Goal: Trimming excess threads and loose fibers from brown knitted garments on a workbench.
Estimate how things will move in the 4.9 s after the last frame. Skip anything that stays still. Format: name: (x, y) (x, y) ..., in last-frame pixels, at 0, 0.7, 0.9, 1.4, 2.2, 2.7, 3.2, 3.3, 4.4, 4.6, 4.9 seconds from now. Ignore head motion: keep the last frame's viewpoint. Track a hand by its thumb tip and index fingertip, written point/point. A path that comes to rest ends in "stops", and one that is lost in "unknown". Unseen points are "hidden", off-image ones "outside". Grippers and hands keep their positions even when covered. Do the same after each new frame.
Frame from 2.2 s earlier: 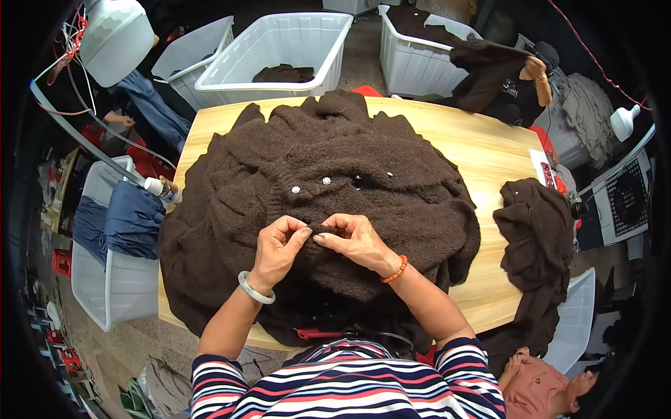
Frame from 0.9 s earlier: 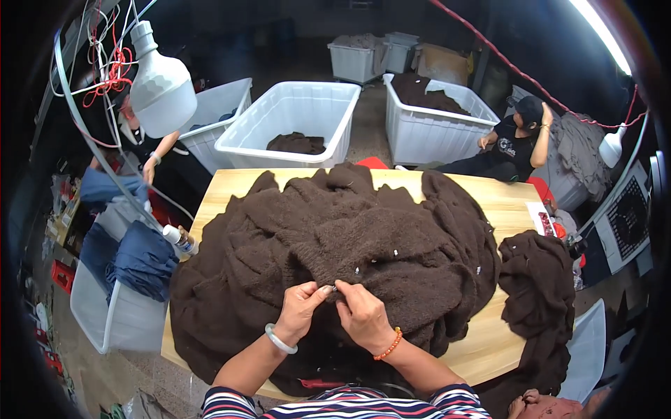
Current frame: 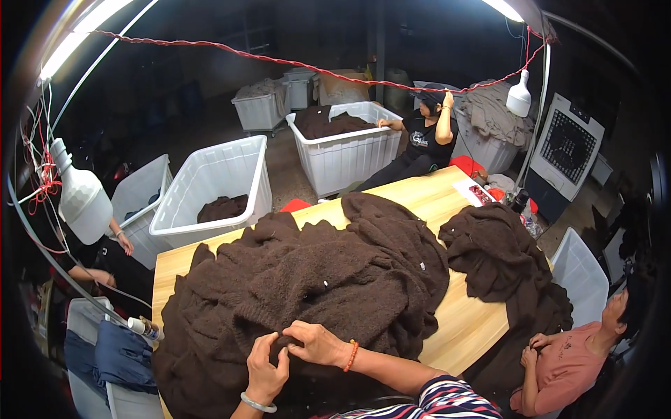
brown knitted cardigan with buttons: (320, 291) (319, 293) (315, 294) (315, 302) (328, 299) (317, 303) (307, 310) stops
left hand: (284, 350)/(276, 336) (272, 341)/(271, 344) (270, 343)/(267, 347) (270, 347)/(268, 350) (273, 359)/(273, 352) (276, 351)/(278, 348) (280, 357)/(280, 354) stops
right hand: (290, 344)/(286, 332) (287, 350)/(280, 340) (285, 352)/(276, 341) (281, 359)/(274, 346) (285, 358)/(282, 347) (296, 352)/(289, 344) (296, 360)/(287, 349) (297, 358)/(289, 348) (291, 353)/(284, 351) stops

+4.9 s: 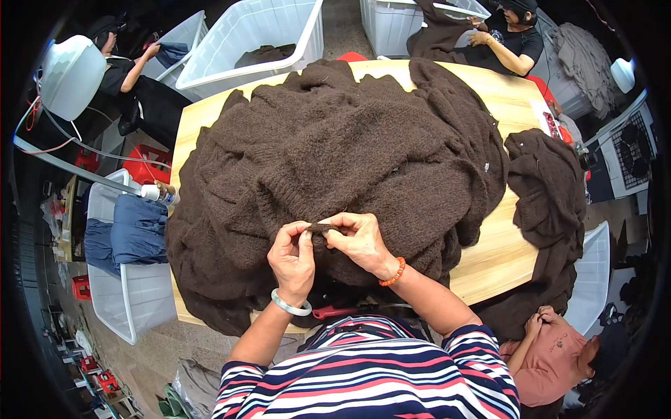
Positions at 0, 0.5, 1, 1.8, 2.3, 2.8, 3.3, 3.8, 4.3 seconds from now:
left hand: (309, 233)/(307, 228) (307, 237)/(306, 232) (310, 242)/(308, 233) (317, 255)/(319, 253) (316, 250)/(316, 243) (326, 236)/(324, 232) (318, 233)/(315, 239) (318, 237)/(316, 250) (319, 252)/(319, 236)
right hand: (325, 233)/(317, 226) (326, 236)/(319, 230) (326, 237)/(320, 233) (331, 263)/(328, 258) (337, 262)/(337, 254) (338, 264)/(334, 252) (333, 249)/(328, 230) stops

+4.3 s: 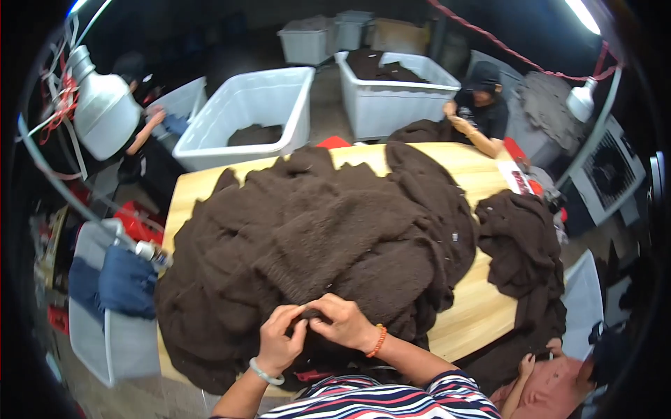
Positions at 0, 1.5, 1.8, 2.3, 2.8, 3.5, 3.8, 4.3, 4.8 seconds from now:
brown knitted cardigan with buttons: (341, 255) (334, 264) (332, 263) (332, 263) (329, 262) (329, 264) (328, 265) (341, 260) (348, 260)
left hand: (302, 322)/(301, 309) (300, 313)/(300, 311) (299, 310)/(300, 309) (296, 308)/(298, 308) (293, 308)/(291, 308) (300, 319)/(296, 314) (298, 320)/(295, 316) (290, 318)/(287, 316) (291, 316)/(287, 315)

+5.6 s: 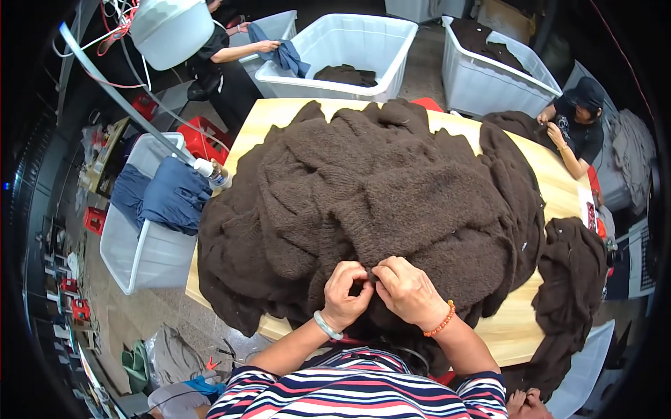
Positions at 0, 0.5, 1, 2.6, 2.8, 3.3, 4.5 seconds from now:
brown knitted cardigan with buttons: (404, 220) (408, 219) (421, 224) (426, 240) (415, 236) stops
left hand: (367, 280)/(365, 274) (362, 276)/(361, 269) (362, 276)/(361, 271) (336, 251)/(336, 242) (335, 254)/(332, 243) (375, 280)/(371, 273) (380, 251)/(381, 245)
right hand: (380, 285)/(377, 271) (377, 278)/(376, 269) (371, 277)/(377, 271) (392, 269)/(392, 261) (402, 272)/(401, 264) (393, 270)/(389, 272) (383, 287)/(385, 279)

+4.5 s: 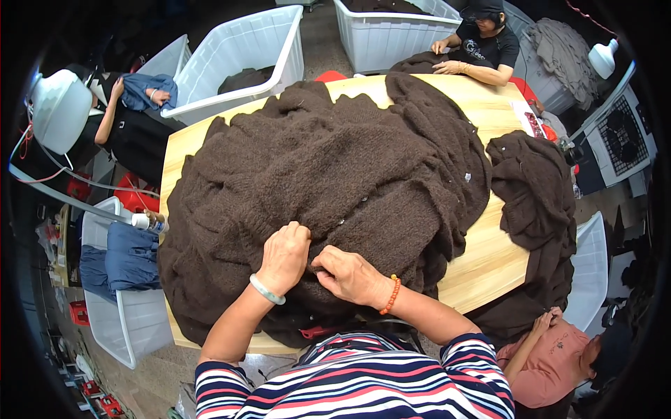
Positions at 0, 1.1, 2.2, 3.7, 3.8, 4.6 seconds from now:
left hand: (307, 238)/(306, 232) (302, 254)/(305, 248) (306, 264)/(302, 258) (329, 229)/(325, 225) (332, 231)/(328, 228) (326, 243)/(331, 236)
right hand: (321, 272)/(319, 264) (323, 259)/(317, 247) (314, 256)/(318, 256) (341, 260)/(340, 252) (341, 257)/(341, 248) (337, 245)/(337, 231)

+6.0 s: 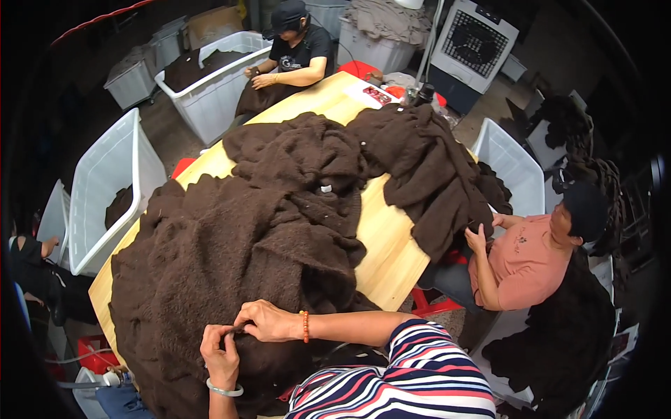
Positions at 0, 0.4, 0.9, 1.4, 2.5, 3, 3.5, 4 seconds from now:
brown knitted cardigan with buttons: (257, 283) (234, 285) (230, 294) (228, 294) (234, 293) stops
left hand: (228, 337)/(230, 333) (238, 335)/(239, 331) (246, 345)/(241, 340) (237, 343)/(237, 341) (216, 337)/(212, 337) (239, 333)/(222, 309) (251, 323)/(247, 320) (256, 331)/(248, 331)
right hand: (246, 327)/(239, 325) (256, 328)/(249, 327) (257, 337)/(252, 336) (248, 338)/(246, 336) (263, 302)/(259, 296) (247, 312)/(244, 307) (246, 303)/(253, 311) (244, 310)/(252, 315)

